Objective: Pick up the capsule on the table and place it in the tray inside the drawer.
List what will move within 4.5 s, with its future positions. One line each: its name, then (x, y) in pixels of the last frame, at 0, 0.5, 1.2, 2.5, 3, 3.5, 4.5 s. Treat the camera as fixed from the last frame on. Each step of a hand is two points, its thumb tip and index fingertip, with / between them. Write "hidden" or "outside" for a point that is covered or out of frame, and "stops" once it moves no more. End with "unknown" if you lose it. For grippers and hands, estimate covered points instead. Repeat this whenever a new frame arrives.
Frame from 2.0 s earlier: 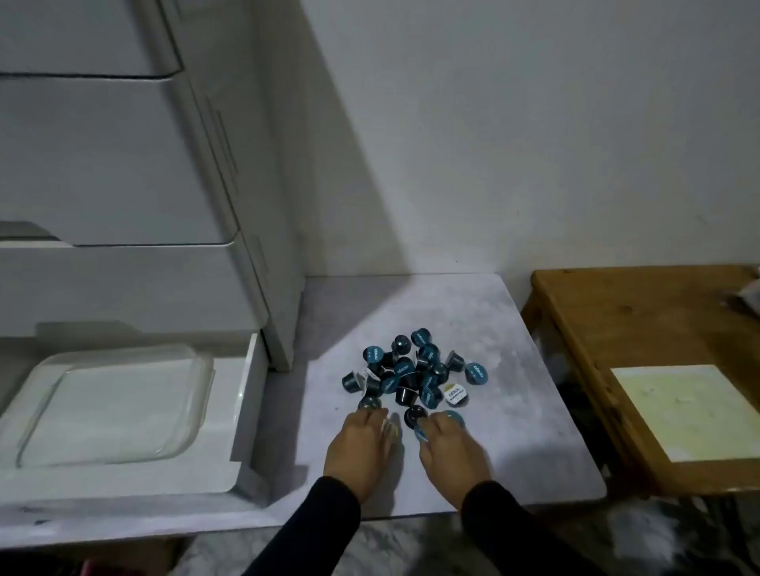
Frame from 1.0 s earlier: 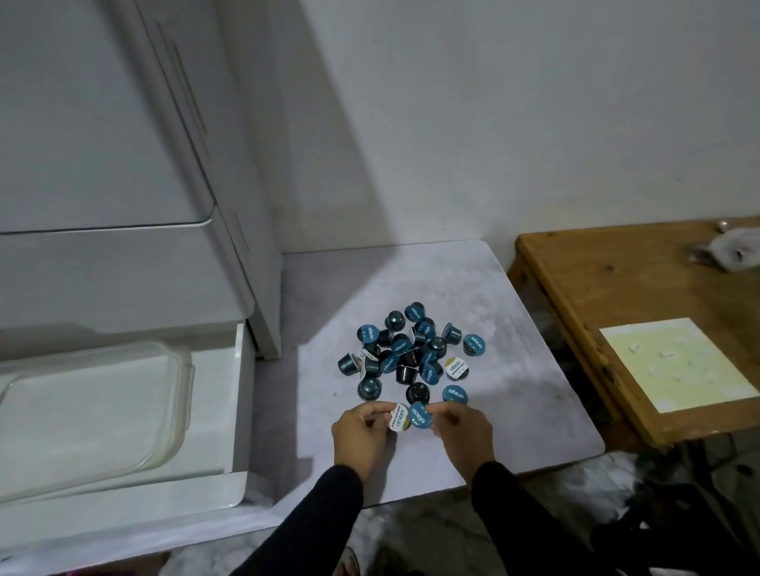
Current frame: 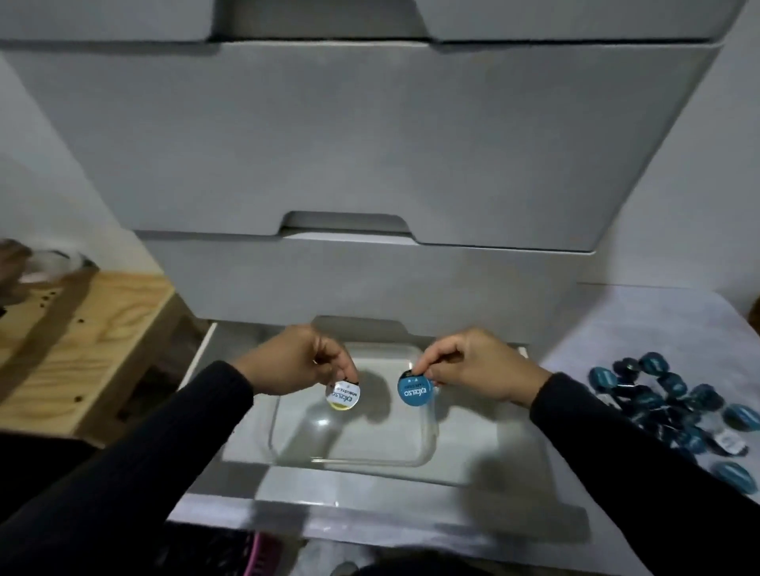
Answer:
white-lidded coffee capsule: (343, 394) (276, 442) stops
teal coffee capsule: (414, 388) (311, 432) (304, 444) stops
left hand: (332, 375)/(352, 385) (270, 419)/(284, 430) (283, 412)/(288, 404) (689, 443)/(662, 404) (723, 473)/(713, 454) (705, 464)/(708, 453) (687, 457)/(680, 441)
right hand: (426, 373)/(414, 374) (329, 419)/(314, 421) (307, 421)/(309, 415) (694, 458)/(705, 472) outside/(754, 459) (759, 488)/(736, 468) (750, 482)/(744, 475)

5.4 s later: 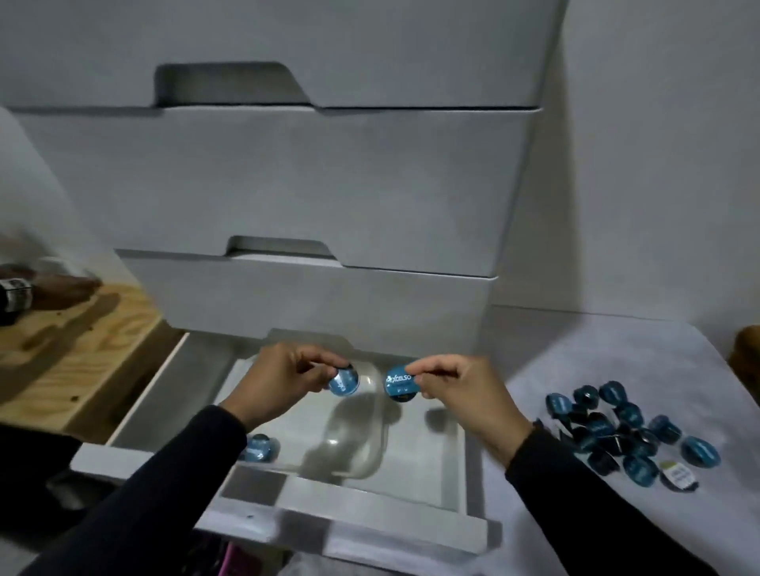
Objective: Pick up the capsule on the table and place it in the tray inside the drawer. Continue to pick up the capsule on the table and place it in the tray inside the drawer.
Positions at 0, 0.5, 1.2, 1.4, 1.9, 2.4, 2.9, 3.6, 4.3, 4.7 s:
teal coffee capsule: (343, 380) (287, 440) (277, 452) stops
teal coffee capsule: (400, 382) (320, 438) (304, 453) stops
white-lidded coffee capsule: (537, 432) (537, 432) (537, 432) (537, 432) (537, 432) (537, 432) (539, 432) (542, 434) (556, 435) (553, 409)
teal coffee capsule: (603, 462) (603, 462) (603, 462) (603, 462) (603, 462) (603, 462) (600, 465) (597, 468) (590, 478) (586, 419)
left hand: (334, 373)/(347, 369) (277, 422)/(291, 430) (275, 436)/(282, 438) (280, 417)/(282, 416) (253, 380)/(258, 363) (359, 430)/(359, 405) (589, 447)/(585, 426) (543, 436)/(547, 429) (544, 437)/(563, 425) (536, 399)/(564, 394)
right hand: (418, 378)/(406, 374) (327, 427)/(318, 426) (316, 441)/(309, 431) (301, 427)/(304, 422) (298, 389)/(318, 384) (407, 418)/(413, 431) (616, 476)/(617, 481) (610, 478)/(589, 452) (610, 475)/(600, 467) (607, 411)/(594, 405)

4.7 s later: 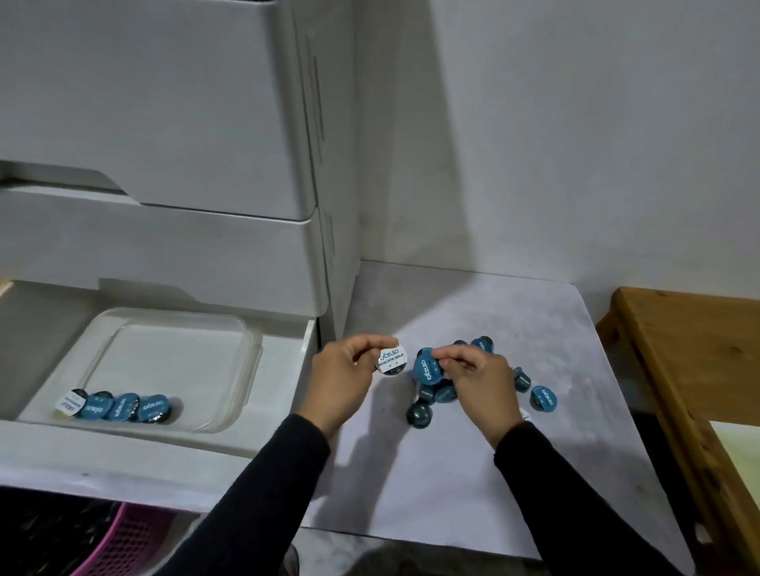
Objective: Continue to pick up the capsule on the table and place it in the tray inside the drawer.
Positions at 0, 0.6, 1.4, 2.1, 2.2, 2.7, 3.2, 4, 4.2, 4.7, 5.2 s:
white-lidded coffee capsule: (392, 360) (170, 342) (172, 404) (175, 410) stops
teal coffee capsule: (427, 369) (214, 355) (194, 407) (201, 412) stops
white-lidded coffee capsule: hidden hidden hidden hidden hidden hidden hidden (429, 394) (433, 395) (439, 400) (412, 348)
white-lidded coffee capsule: (518, 419) (518, 419) (518, 419) (518, 419) (518, 419) (518, 419) (518, 419) (516, 419) (515, 422) (512, 422) (463, 351)
left hand: (374, 351)/(397, 345) (159, 327)/(172, 328) (167, 388)/(174, 390) (160, 350)/(172, 342) (150, 351)/(156, 341) (174, 358)/(183, 331) (387, 406)/(389, 385) (425, 396)/(436, 383) (425, 401)/(439, 382) (423, 394)/(432, 397) (395, 339)/(415, 337)
right hand: (445, 362)/(429, 356) (229, 338)/(203, 339) (205, 375)/(193, 387) (176, 363)/(193, 358) (168, 364)/(185, 369) (204, 362)/(219, 365) (429, 389)/(438, 384) (530, 445)/(516, 426) (527, 437)/(514, 420) (528, 424)/(515, 422) (480, 345)/(467, 340)

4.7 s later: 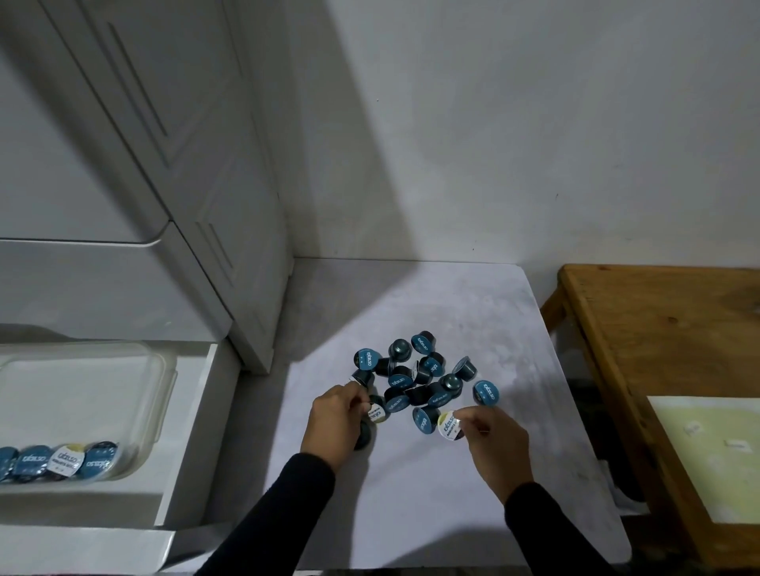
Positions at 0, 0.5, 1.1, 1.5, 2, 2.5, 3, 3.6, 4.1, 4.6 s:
white-lidded coffee capsule: (375, 410) (323, 371) outside outside outside stops
white-lidded coffee capsule: (451, 425) (382, 366) (9, 404) outside outside outside stops
left hand: (358, 406)/(366, 409) (303, 362)/(322, 360) outside outside outside outside outside outside (300, 431)/(314, 420) (372, 439)/(366, 418)
right hand: (468, 426)/(454, 425) (400, 358)/(383, 355) (27, 386)/outside outside outside outside outside (49, 390)/(82, 390) (359, 412)/(367, 410) (422, 417)/(416, 406)

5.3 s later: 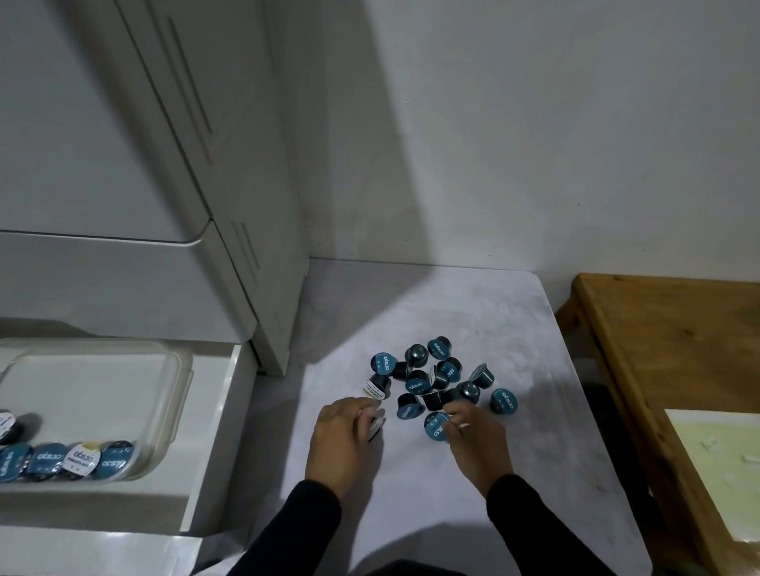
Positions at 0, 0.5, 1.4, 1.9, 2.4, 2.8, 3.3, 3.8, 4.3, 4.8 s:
white-lidded coffee capsule: (375, 424) (372, 429) (74, 387) (19, 410) (30, 427) stops
teal coffee capsule: (438, 425) (426, 425) (153, 389) (57, 413) (71, 421) (65, 426) stops
left hand: (373, 414)/(381, 407) (360, 427)/(382, 414) (50, 371)/(60, 372) outside/(15, 400) (12, 406)/(30, 412) (7, 391)/(35, 376) outside (159, 369)/(171, 345) (363, 384)/(374, 372) (377, 396)/(395, 383)
right hand: (447, 424)/(441, 421) (444, 426)/(426, 419) (171, 375)/(138, 373) (74, 399)/(35, 405) (84, 408)/(67, 400) (46, 401)/(61, 393) outside/(47, 391) (203, 376)/(229, 364) (413, 404)/(409, 395) (401, 406)/(391, 399)

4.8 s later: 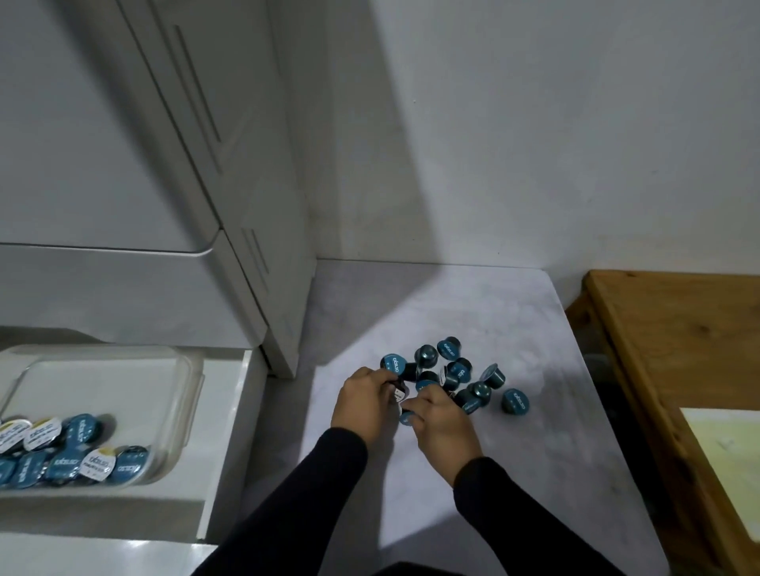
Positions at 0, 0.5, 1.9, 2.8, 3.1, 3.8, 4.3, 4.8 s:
white-lidded coffee capsule: (398, 391) (393, 361) (103, 425) (104, 432) stops
teal coffee capsule: (408, 416) (413, 382) (137, 422) (139, 429) stops
teal coffee capsule: (429, 408) (429, 408) (429, 408) (429, 408) (429, 408) (439, 408) (445, 408) (437, 420)
left hand: (387, 397)/(405, 384) (377, 355)/(394, 353) (85, 404)/(103, 413) (78, 389)/(99, 365) (73, 413)/(67, 388) (321, 403)/(321, 378) (381, 375)/(387, 377) (386, 378)/(401, 366)
right hand: (412, 407)/(401, 400) (429, 374)/(415, 371) (150, 400)/(131, 410) (98, 403)/(123, 379) (63, 419)/(103, 408) (356, 391)/(362, 376) (440, 411)/(440, 406) (451, 424)/(441, 421)

